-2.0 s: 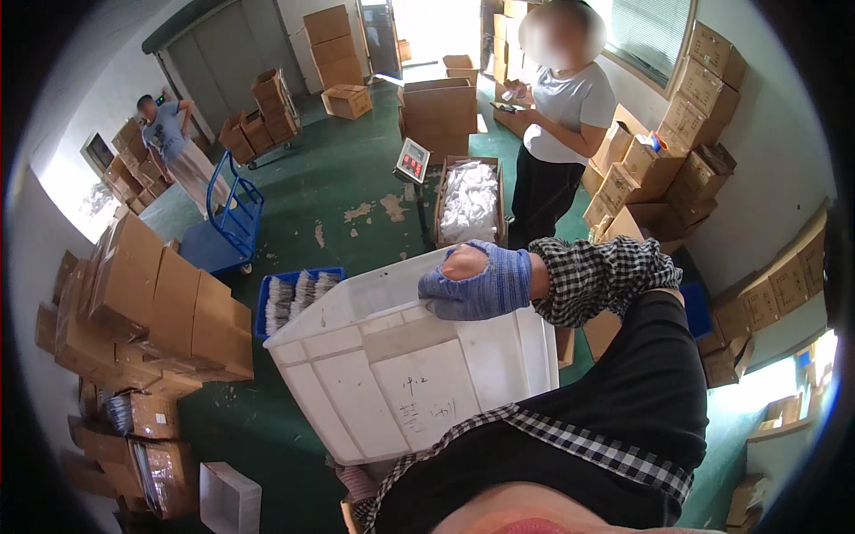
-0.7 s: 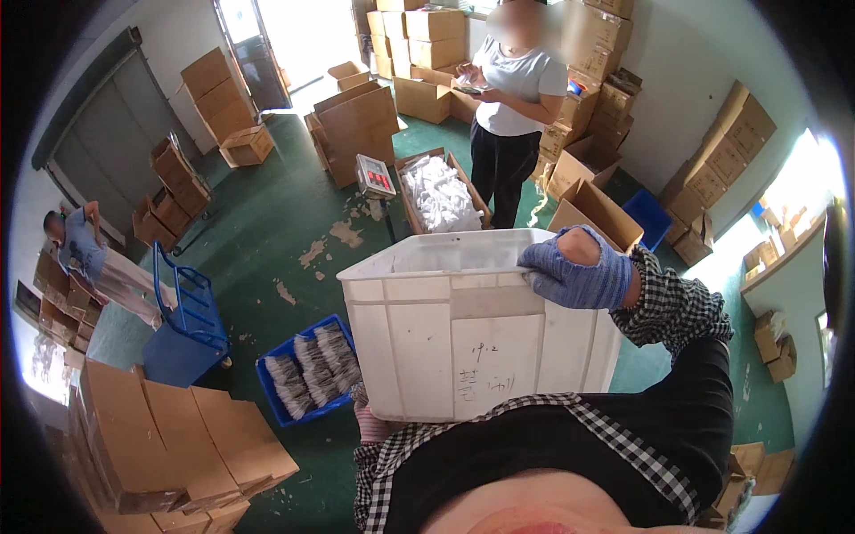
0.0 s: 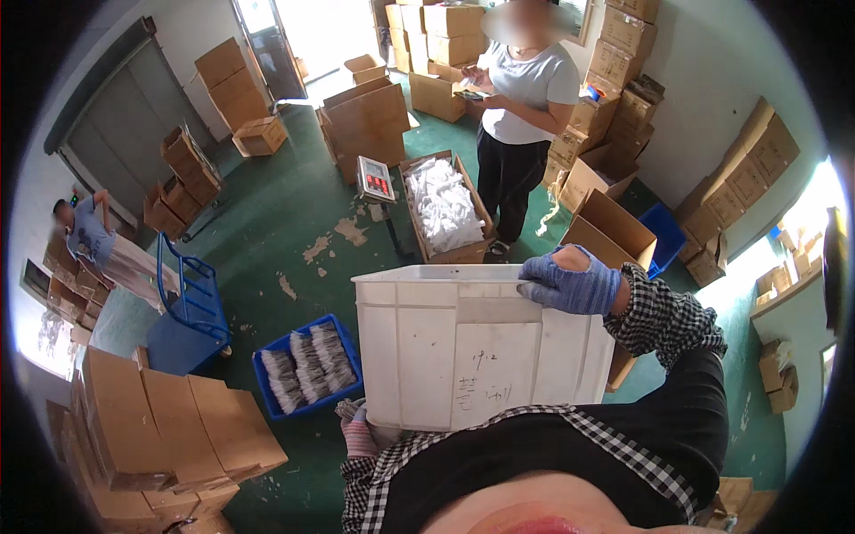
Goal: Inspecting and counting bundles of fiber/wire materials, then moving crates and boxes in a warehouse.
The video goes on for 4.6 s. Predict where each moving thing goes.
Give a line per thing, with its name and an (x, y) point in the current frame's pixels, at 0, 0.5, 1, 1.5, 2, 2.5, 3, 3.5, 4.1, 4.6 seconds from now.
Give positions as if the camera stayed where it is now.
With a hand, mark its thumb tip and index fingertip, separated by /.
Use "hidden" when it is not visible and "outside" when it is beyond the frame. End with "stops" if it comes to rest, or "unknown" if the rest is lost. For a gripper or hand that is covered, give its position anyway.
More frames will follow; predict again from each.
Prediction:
white plastic crate: (481, 350) (556, 305) (536, 303) (523, 296) (515, 321) (547, 317) (537, 320) (517, 325) (603, 347) (709, 359)
gray fiber bundle: (363, 422) (425, 423) (419, 443) (417, 458) (431, 449) (455, 416) (482, 414) (477, 430) (485, 433) (543, 422)
left hand: (369, 408)/(367, 400) (425, 406)/(421, 403) (417, 426)/(412, 422) (412, 438)/(408, 434) (437, 432)/(430, 430) (464, 403)/(457, 401) (494, 402)/(489, 400) (482, 413)/(478, 410) (499, 414)/(496, 411) (556, 408)/(554, 402)
right hand: (531, 290)/(529, 280) (589, 257)/(590, 260) (574, 271)/(576, 274) (560, 289)/(562, 288) (550, 325)/(555, 328) (572, 347)/(573, 345) (567, 355)/(565, 352) (542, 309)/(543, 309) (685, 374)/(668, 366) (729, 414)/(723, 405)

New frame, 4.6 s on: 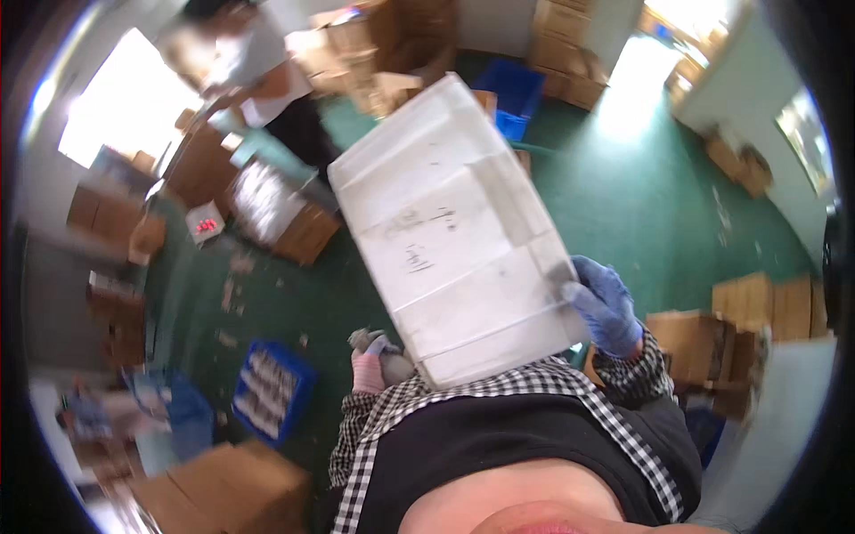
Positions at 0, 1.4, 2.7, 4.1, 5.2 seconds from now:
white plastic crate: (452, 238) (629, 170) (580, 126) stops
empty blue plastic crate: (509, 96) (509, 96) (509, 96) (485, 59) (359, 274)
gray fiber bundle: (382, 355) (473, 228) (543, 187) (564, 186) (658, 335)
left hand: (388, 337)/(387, 331) (476, 209)/(474, 208) (539, 184)/(535, 187) (551, 180)/(546, 183) (679, 314)/(666, 328)
right hand: (575, 289)/(560, 276) (669, 146)/(666, 154) (519, 138)/(517, 132) (528, 14)/(526, 23) (385, 124)/(398, 134)

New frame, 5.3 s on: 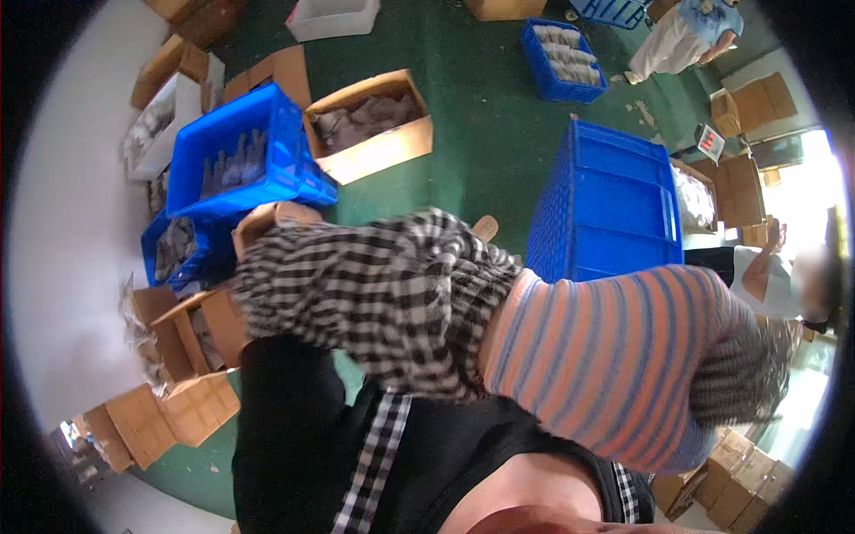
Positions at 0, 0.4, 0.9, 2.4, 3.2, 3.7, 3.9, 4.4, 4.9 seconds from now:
empty blue plastic crate: (608, 207) (606, 190) (603, 173) (579, 279) (597, 273) (604, 271) (616, 260) (616, 258) (607, 265)
gray fiber bundle: (741, 371) (751, 157) (716, 57) (652, 124) (661, 140) (660, 98) (651, 70) (655, 63) (662, 73)
left hand: (680, 389)/(715, 349) (723, 108)/(724, 92) (658, 32)/(667, 36) (655, 134)/(654, 129) (667, 149)/(667, 146) (666, 105)/(664, 104) (658, 79)/(657, 78) (661, 71)/(662, 70) (668, 83)/(669, 82)
right hand: (703, 300)/(689, 304) (636, 204)/(631, 211) (624, 209)/(620, 216) (571, 265)/(561, 273) (582, 273)/(578, 283) (591, 237)/(586, 243) (599, 197)/(594, 202) (594, 184)/(588, 190) (586, 194)/(580, 201)

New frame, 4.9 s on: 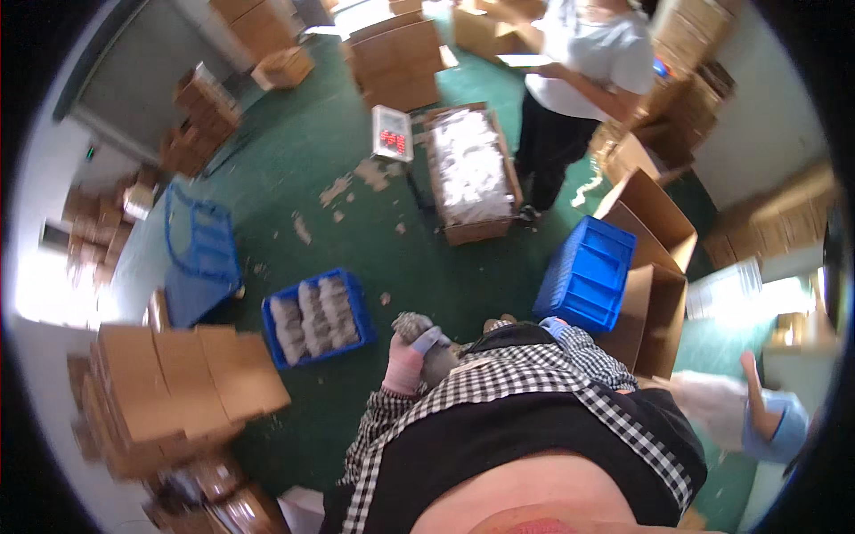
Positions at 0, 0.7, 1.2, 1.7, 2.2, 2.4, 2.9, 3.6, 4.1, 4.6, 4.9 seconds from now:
gray fiber bundle: (426, 344) (416, 363) (401, 324) (451, 318) (446, 309) (444, 317) (574, 266) (587, 278) (589, 276) (585, 281) (550, 303)
left hand: (438, 330)/(433, 327) (425, 348)/(418, 344) (411, 307)/(404, 302) (466, 304)/(462, 303) (455, 309)/(444, 286) (447, 320)/(434, 291) (471, 333)/(468, 317) (506, 342)/(501, 335) (504, 340)/(499, 336) (518, 326)/(513, 320) (513, 320)/(504, 310)
right hand: (537, 330)/(540, 328) (521, 325)/(522, 322) (476, 290)/(465, 252) (458, 373)/(444, 283) (451, 355)/(441, 318) (453, 355)/(446, 317) (566, 282)/(573, 270) (599, 271)/(599, 279) (597, 273)/(597, 272) (589, 286)/(592, 279) (555, 315)/(558, 304)

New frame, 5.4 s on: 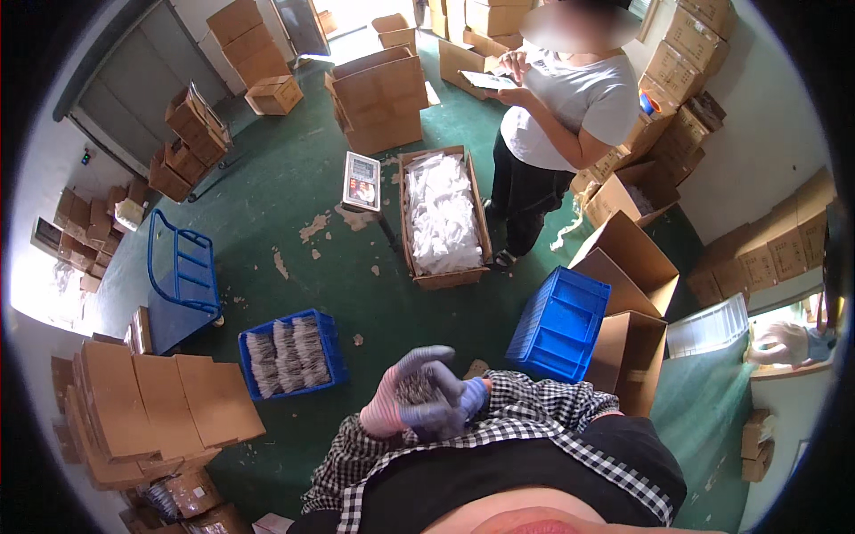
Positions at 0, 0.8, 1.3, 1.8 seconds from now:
gray fiber bundle: (425, 394) (431, 362) (449, 370) (450, 344)
left hand: (443, 407)/(445, 347) (452, 349)/(444, 343) (471, 364)/(480, 357) (468, 323)/(470, 323)
right hand: (436, 414)/(420, 398) (421, 388)/(418, 348) (452, 405)/(430, 375) (446, 398)/(431, 340)

